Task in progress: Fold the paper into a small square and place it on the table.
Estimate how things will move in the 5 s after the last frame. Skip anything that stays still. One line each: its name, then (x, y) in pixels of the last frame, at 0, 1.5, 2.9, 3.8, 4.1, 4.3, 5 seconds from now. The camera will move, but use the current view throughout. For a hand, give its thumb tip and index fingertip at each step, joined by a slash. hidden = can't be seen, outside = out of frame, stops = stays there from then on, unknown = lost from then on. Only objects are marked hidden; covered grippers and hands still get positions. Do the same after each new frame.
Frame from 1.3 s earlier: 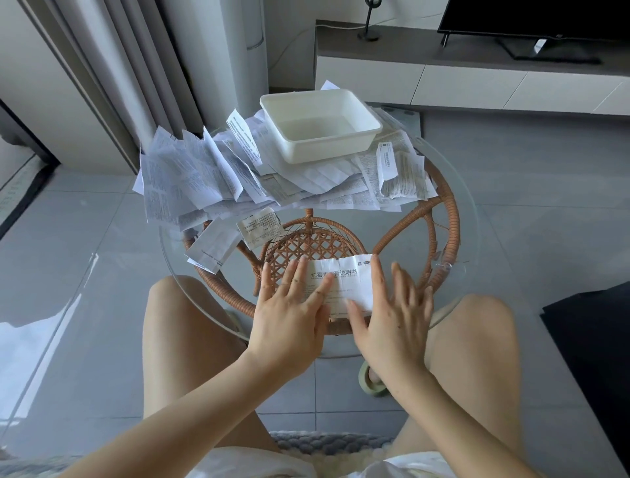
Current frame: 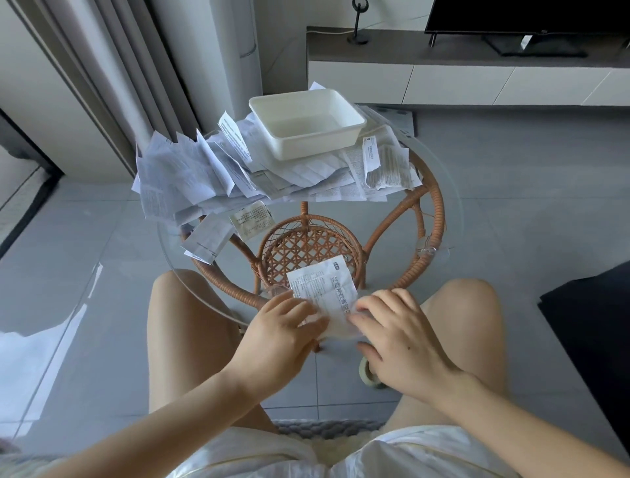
white printed leaflet with bold heading: (325, 294) (318, 288) (325, 286) (317, 287) (318, 289) (324, 291) (340, 283)
small folded white slip: (208, 238) (208, 238) (208, 238) (208, 238) (208, 238) (209, 229) (252, 276)
left hand: (317, 330)/(324, 318) (301, 297)/(303, 300) (305, 297)/(305, 295) (294, 306)/(298, 296) (292, 295)/(292, 294) (237, 263)/(227, 247) (231, 263)/(242, 259)
right hand: (359, 342)/(353, 323) (332, 263)/(347, 275) (325, 302)/(355, 263) (317, 306)/(318, 280) (323, 310)/(331, 282) (332, 309)/(336, 281) (352, 274)/(353, 275)

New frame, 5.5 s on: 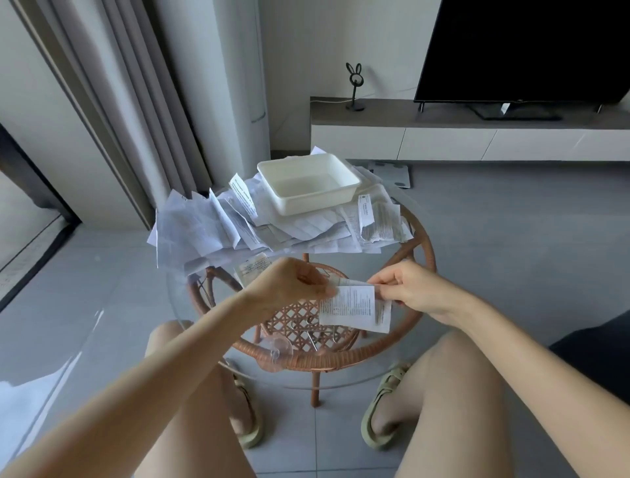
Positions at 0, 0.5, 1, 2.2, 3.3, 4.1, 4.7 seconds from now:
white printed leaflet with bold heading: (358, 313) (388, 311) (419, 274) stops
small folded white slip: (351, 299) (383, 296) (417, 265) stops
white leaflet with dense print: (380, 219) (380, 219) (380, 219) (319, 334) (309, 318) (315, 317) (318, 317)
left hand: (337, 294)/(328, 291) (365, 291)/(359, 280) (373, 246)/(360, 256) (286, 299)/(286, 312) (287, 317)/(276, 337) (292, 334)/(320, 295) (291, 336)/(328, 306)
right hand: (368, 289)/(356, 291) (389, 273)/(381, 292) (414, 255)/(418, 263) (365, 334)/(330, 330) (326, 303)/(341, 312) (331, 305)/(349, 314) (332, 313)/(351, 322)

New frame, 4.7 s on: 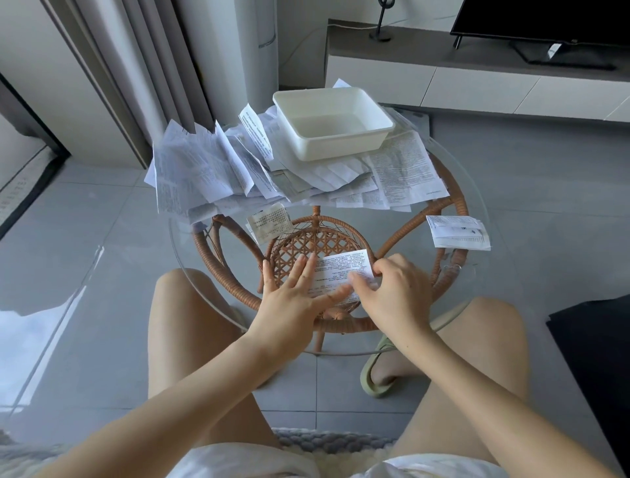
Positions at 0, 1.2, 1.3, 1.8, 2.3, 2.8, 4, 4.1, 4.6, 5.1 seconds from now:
white leaflet with dense print: (338, 278) (329, 281) (327, 282) (331, 282) (342, 318) (339, 306) (337, 302) (337, 302) (342, 302) (345, 302)
left hand: (309, 298)/(353, 268) (304, 307)/(347, 294) (301, 311)/(341, 298) (260, 306)/(305, 303) (337, 362)/(339, 319) (332, 317)/(318, 326) (310, 294)/(298, 306) (309, 295)/(301, 301) (315, 308)/(321, 300) (324, 318)/(321, 303)
right hand: (355, 276)/(375, 286) (339, 275)/(327, 250) (347, 277)/(333, 247) (357, 286)/(339, 255) (368, 357)/(363, 322) (352, 311)/(352, 314) (346, 290)/(363, 300) (344, 288)/(361, 298) (343, 284)/(357, 289) (350, 310)/(366, 270)

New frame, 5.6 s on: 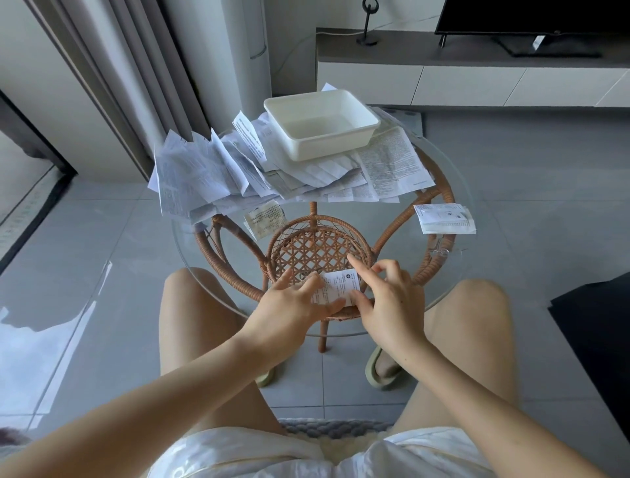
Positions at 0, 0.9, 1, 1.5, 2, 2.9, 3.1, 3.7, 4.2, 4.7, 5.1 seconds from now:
white leaflet with dense print: (336, 288) (327, 289) (327, 287) (356, 242) (471, 180) (465, 171) (445, 208) (447, 221) hidden hidden hidden
small folded yellowish slip: (265, 220) (265, 220) (265, 220) (264, 217) (309, 193) (403, 144) (411, 163) (440, 212) (439, 218) (440, 222) (433, 201)
left hand: (285, 322)/(335, 302) (282, 273)/(299, 273) (274, 245)/(284, 232) (241, 234)/(248, 243) (276, 198)/(280, 207) (391, 147)/(392, 147) (398, 160)/(399, 161) (428, 203)/(426, 201) (430, 209)/(426, 208) (435, 221)/(435, 209) (432, 215)/(435, 208)
right hand: (351, 296)/(351, 256) (349, 294)/(346, 286) (346, 294)/(345, 291) (369, 248)/(361, 254) (481, 187)/(474, 184) (476, 172)/(464, 166) (450, 205)/(448, 200) (453, 212)/(456, 217) (440, 203)/(441, 200) (441, 220)/(441, 206) (448, 176)/(438, 160)

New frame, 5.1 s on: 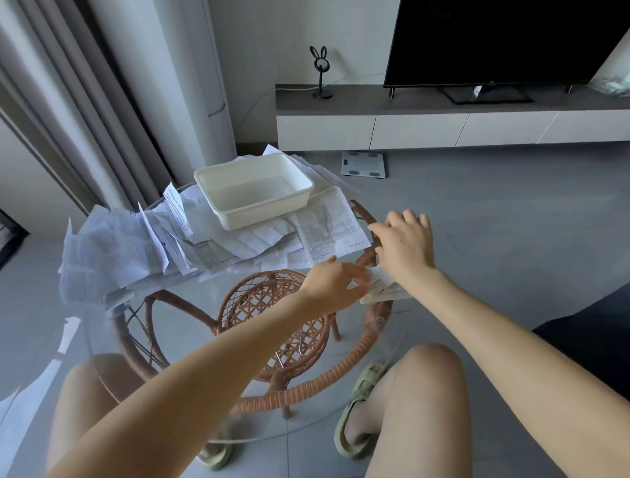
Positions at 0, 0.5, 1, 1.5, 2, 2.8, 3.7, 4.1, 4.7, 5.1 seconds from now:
thin white printed sheet: (330, 225) (324, 217) (246, 348) (231, 358) (240, 353) (239, 350) (246, 349) (249, 348) (247, 343) (245, 349)
left hand: (366, 281)/(371, 272) (276, 263)/(284, 242) (224, 394)/(248, 375) (209, 382)/(195, 415) (222, 361)/(224, 337) (235, 355)/(242, 337) (235, 355)/(238, 330) (240, 362)/(236, 314) (240, 362)/(238, 314) (249, 388)/(260, 361)
right hand: (380, 239)/(370, 222) (372, 210)/(355, 210) (285, 371)/(280, 371) (261, 356)/(274, 368) (260, 340)/(283, 352) (261, 325)/(276, 336) (257, 325)/(274, 326) (263, 360)/(287, 313) (254, 320)/(257, 300) (266, 313)/(268, 303)

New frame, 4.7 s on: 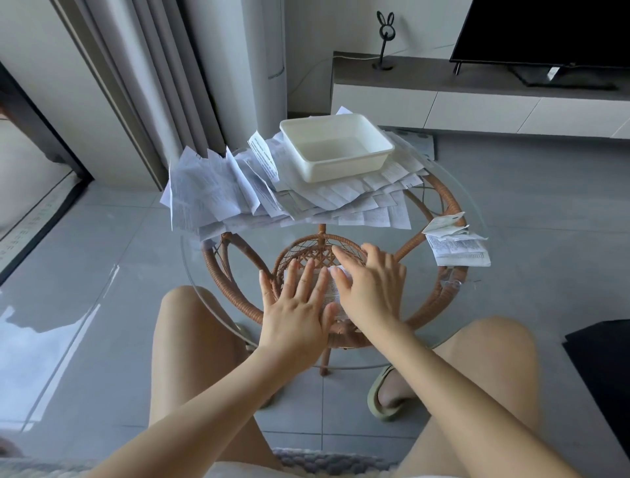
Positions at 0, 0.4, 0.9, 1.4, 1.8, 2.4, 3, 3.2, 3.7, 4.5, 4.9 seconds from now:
thin white printed sheet: (332, 286) (325, 292) (330, 295) (338, 298) (339, 306) (330, 302) (328, 300) (328, 301) (331, 300) (338, 300) (337, 299)
left hand: (333, 298)/(324, 258) (334, 325)/(338, 305) (331, 334)/(330, 302) (326, 318)/(328, 315) (321, 326)/(324, 322) (310, 299)/(301, 321) (312, 300)/(297, 319) (312, 300)/(295, 309) (319, 315)/(324, 313) (310, 324)/(333, 317) (305, 327)/(330, 319)
right hand: (336, 267)/(338, 249) (344, 264)/(345, 255) (352, 286)/(364, 295) (362, 304)/(369, 299) (355, 340)/(358, 319) (353, 282)/(354, 290) (353, 274)/(357, 286) (352, 281)/(355, 286) (353, 275)/(357, 284) (352, 299)/(360, 272) (345, 281)/(359, 258)

